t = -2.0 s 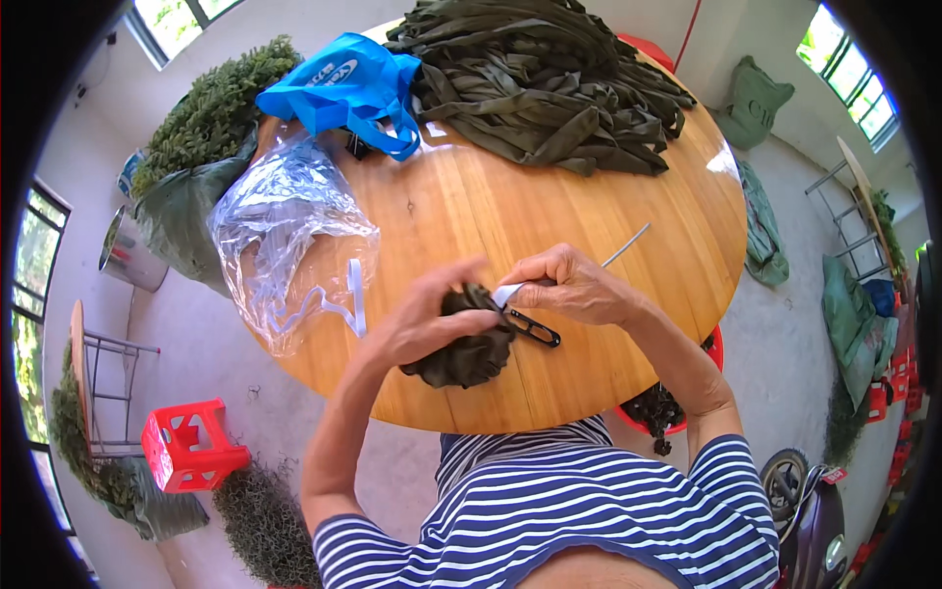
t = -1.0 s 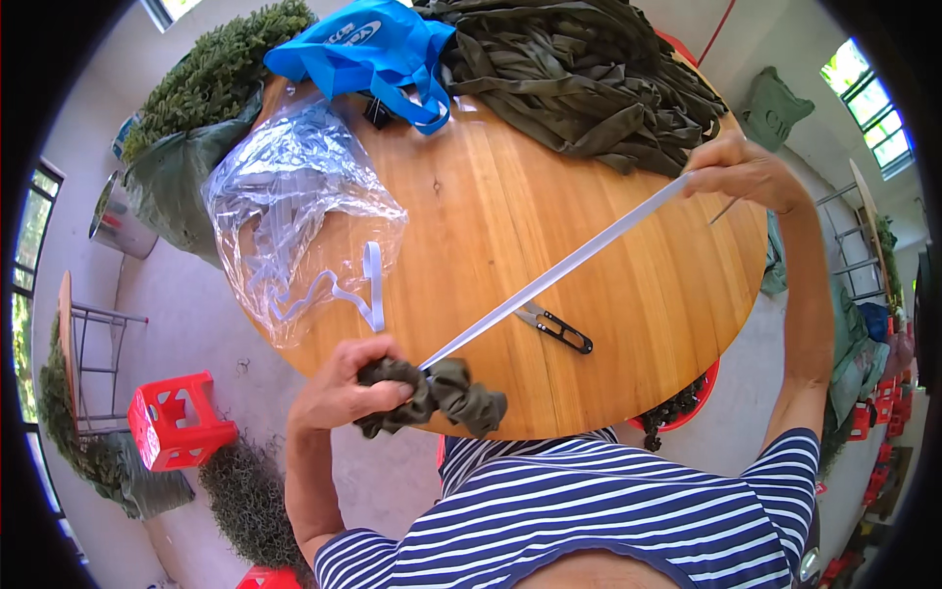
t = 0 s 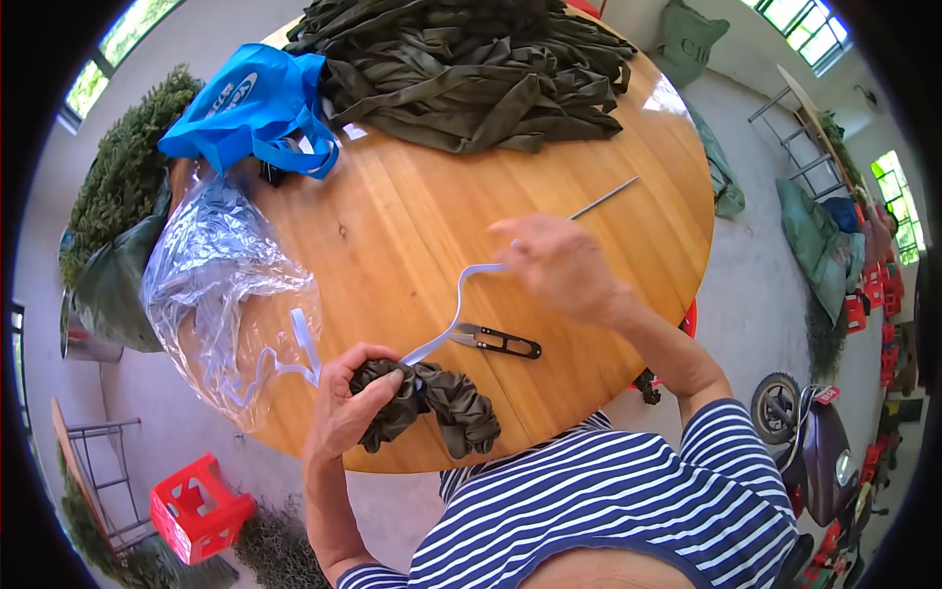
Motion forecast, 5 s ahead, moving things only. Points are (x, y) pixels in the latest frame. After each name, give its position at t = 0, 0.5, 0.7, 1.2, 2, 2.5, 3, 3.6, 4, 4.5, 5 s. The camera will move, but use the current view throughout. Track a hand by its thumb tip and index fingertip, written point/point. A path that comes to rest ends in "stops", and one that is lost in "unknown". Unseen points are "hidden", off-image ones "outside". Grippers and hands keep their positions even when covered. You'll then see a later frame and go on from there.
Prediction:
bunch of gathered olive fabric scrunchies: (428, 402) (439, 391) (456, 377) (489, 355) stops
white elastic band: (458, 312) (500, 289) (534, 291) (553, 329) (521, 296) (546, 248) (559, 285) (573, 325) (578, 330) (590, 329) (578, 336)
thin metal threading rod: (601, 200) (635, 212) (640, 195) (628, 185) (580, 102) (550, 59) (526, 107) (439, 184) (445, 201) (462, 174) (467, 150)
olive green fabric tube: hidden hidden hidden (458, 108) (422, 58) (442, 92) (484, 257) (443, 233) (445, 242) (444, 216) (461, 217)
left hand: (399, 379)/(398, 365) (401, 361)/(405, 342) (418, 336)/(421, 307) (448, 107)/(440, 93) outside (314, 71)/(296, 72) (395, 185)/(403, 200) (399, 204)/(411, 237) (412, 212)/(418, 222) (347, 197)/(362, 203) (465, 222)/(466, 241)
right hand: (503, 253)/(500, 229) (578, 238)/(583, 223) (613, 230)/(617, 217) (619, 228)/(602, 214) (472, 160)/(468, 158) (535, 95)/(534, 104) (531, 150)/(534, 157) (458, 235)/(459, 239) (465, 244)/(466, 247) (507, 227)/(517, 227) (491, 213)/(497, 220)

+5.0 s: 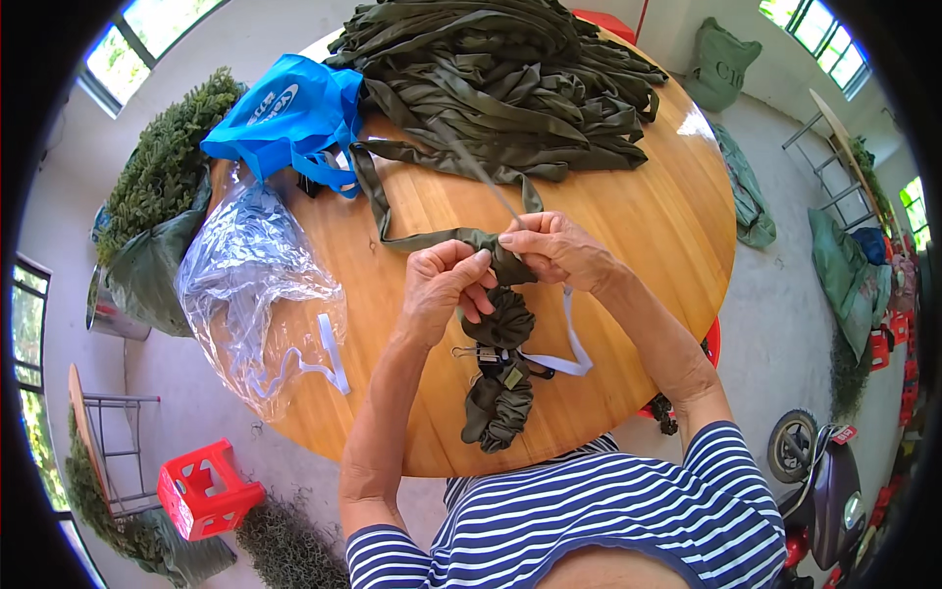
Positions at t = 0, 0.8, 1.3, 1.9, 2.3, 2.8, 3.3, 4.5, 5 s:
white elastic band: (583, 362) (588, 397) (585, 399) (587, 377) (582, 378) (580, 378) (579, 377) (552, 337) (554, 349)
thin metal threading rod: (486, 180) (459, 232) hidden hidden hidden hidden hidden hidden hidden
olive green fabric tube: (478, 243) (428, 221) (473, 230) (452, 241) (459, 245) (454, 235) (458, 229) (452, 238) (459, 237)
left hand: (481, 248)/(482, 266) (398, 214)/(406, 222) (489, 262)/(483, 268) (423, 222)/(435, 222) (412, 214)/(436, 218) (453, 225)/(474, 243) (461, 228)/(477, 251) (397, 212)/(425, 206) (449, 225)/(461, 254)
right hand: (506, 240)/(512, 248) (521, 259)/(506, 266) (510, 242)/(509, 231) (503, 258)/(485, 226) (504, 250)/(490, 228) (489, 256)/(482, 237) (497, 245)/(488, 233) (500, 250)/(490, 202) (498, 261)/(487, 222)

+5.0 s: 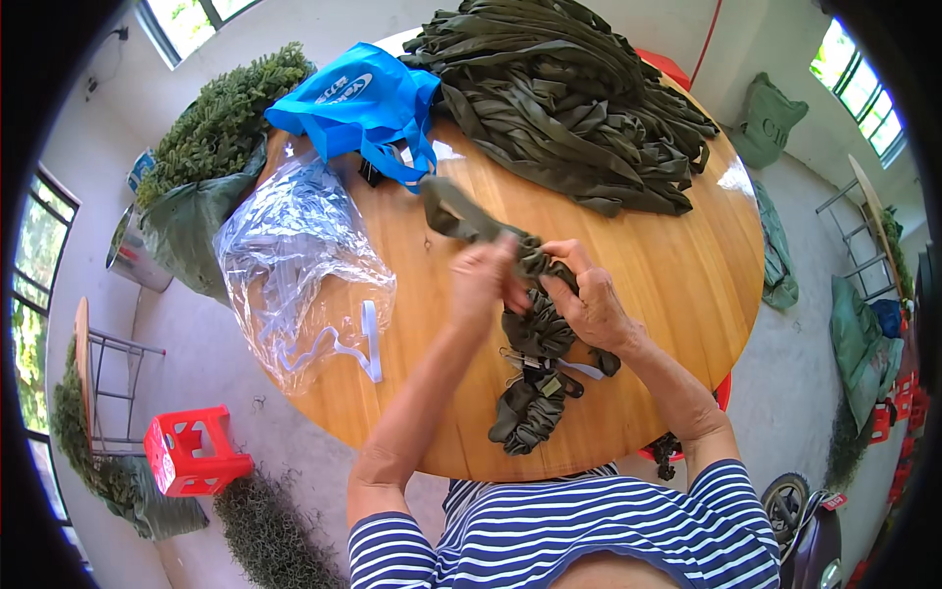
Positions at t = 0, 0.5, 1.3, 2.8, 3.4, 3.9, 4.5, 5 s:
olive green fabric tube: (515, 250) (517, 261) (511, 254) (514, 249) (528, 254) (536, 257) (537, 262) (549, 270)
left hand: (509, 237)/(514, 267) (457, 216)/(473, 224) (472, 226)/(482, 224) (505, 238)/(513, 236) (523, 247)/(534, 234) (534, 263)/(546, 245) (519, 247)/(529, 235) (486, 226)/(519, 223)
right hand: (548, 279)/(543, 241) (541, 293)/(537, 260) (542, 295)/(549, 281) (536, 291)/(530, 244) (544, 287)/(548, 225) (557, 276)/(551, 227) (552, 280)/(548, 249) (568, 280)/(548, 254)

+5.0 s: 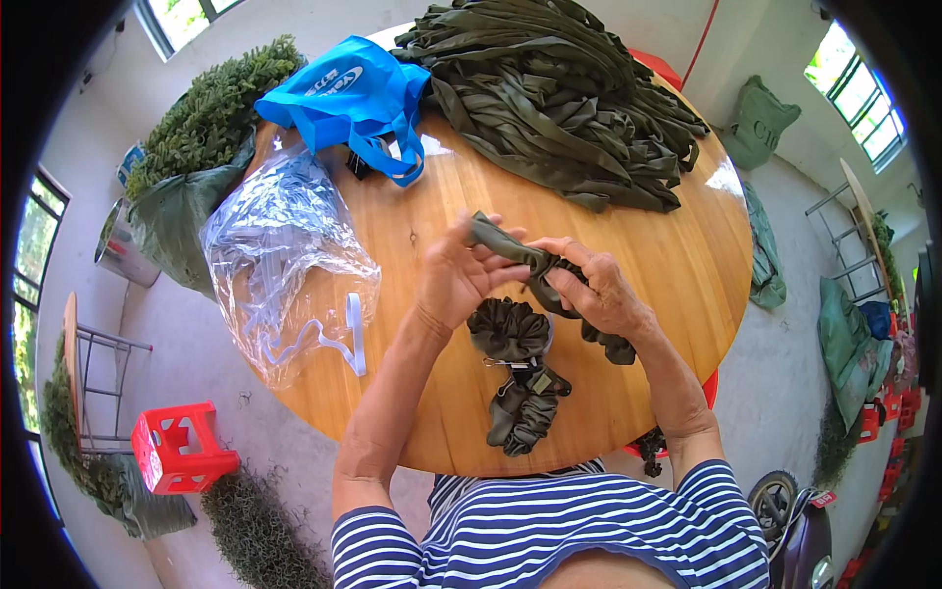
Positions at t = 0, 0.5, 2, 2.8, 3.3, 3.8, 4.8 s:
olive green fabric tube: (536, 264) (527, 271) (538, 276) (505, 264) (508, 259) (516, 270) (517, 266)
left hand: (473, 219)/(507, 216) (501, 236)/(506, 216) (505, 244)/(515, 228) (441, 208)/(457, 208) (464, 216)/(478, 211) (472, 221)/(489, 218) (482, 230)/(497, 210)
right hand: (555, 274)/(535, 248) (535, 283)/(529, 250) (547, 280)/(543, 255) (532, 305)/(533, 287) (529, 273)/(534, 241) (531, 281)/(524, 248) (548, 286)/(536, 252)

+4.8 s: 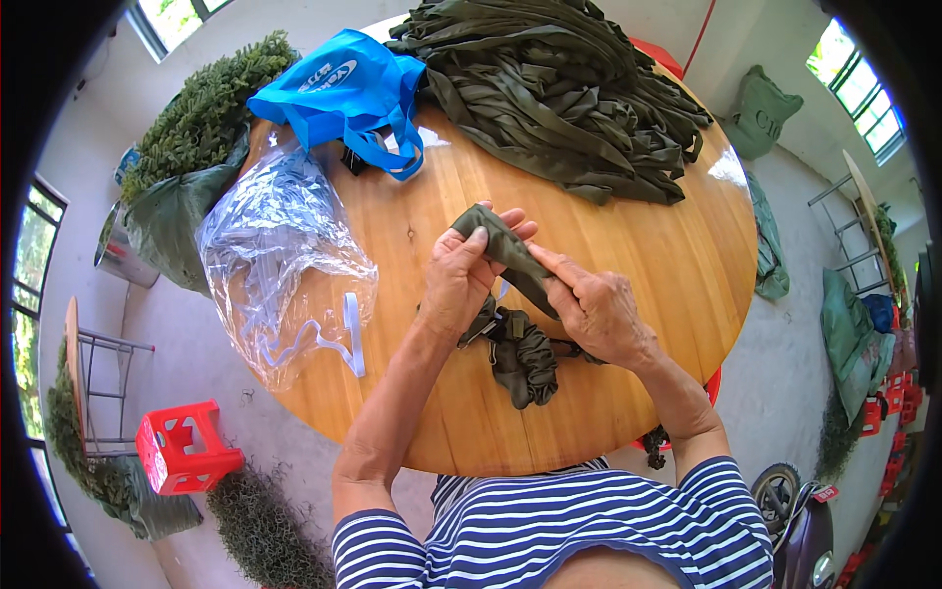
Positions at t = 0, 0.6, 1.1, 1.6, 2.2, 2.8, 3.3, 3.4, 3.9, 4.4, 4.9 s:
olive green fabric tube: (518, 262) (533, 267) (522, 265) (531, 260) (541, 268) (547, 270) (532, 271) (531, 266) (533, 261) stops
left hand: (481, 225)/(498, 204) (511, 239)/(535, 232) (484, 225)/(508, 213) (508, 237)/(528, 224) (517, 243)/(534, 239) (525, 249)/(551, 252) (495, 233)/(517, 217) (502, 241)/(516, 213) (521, 273)/(530, 219) (500, 232)/(529, 226) (508, 234)/(538, 229)
right hand: (550, 282)/(538, 247) (545, 281)/(533, 239) (544, 286)/(539, 251) (549, 271)/(546, 246) (549, 276)/(548, 249) (552, 266)/(542, 241) (560, 288)/(548, 265) (562, 284)/(550, 261) (544, 274)/(545, 237) (536, 293)/(537, 248) (544, 282)/(541, 245)

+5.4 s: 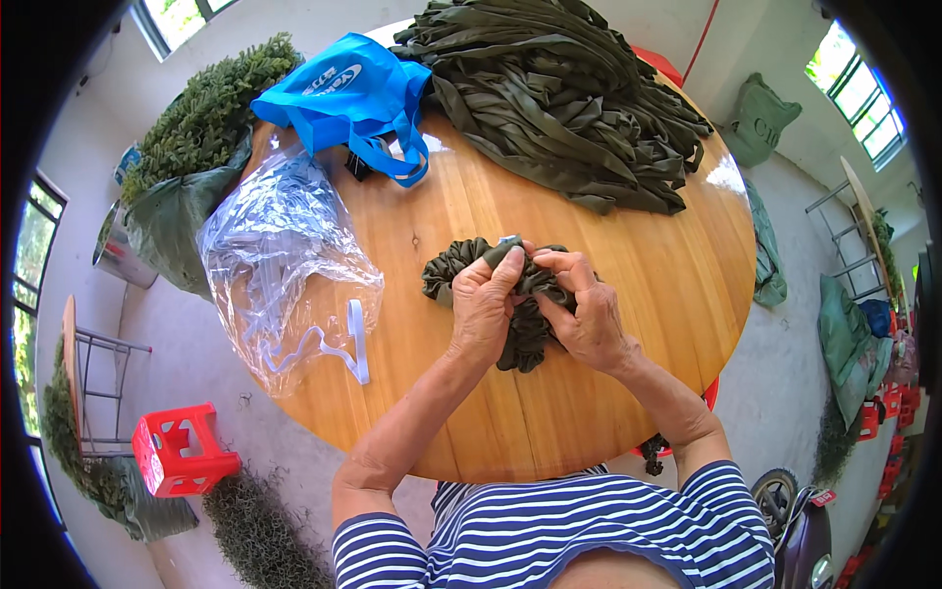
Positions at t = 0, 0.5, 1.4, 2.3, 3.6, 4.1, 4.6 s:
olive green fabric tube: (533, 272) (515, 268) (533, 265) (537, 273) (540, 265) (522, 254) (542, 265)
left hand: (512, 250)/(528, 248) (483, 232)/(497, 229) (507, 248)/(526, 233) (505, 257)/(522, 249) (515, 249)/(530, 250) (494, 241)/(506, 240) (502, 245)/(524, 245)

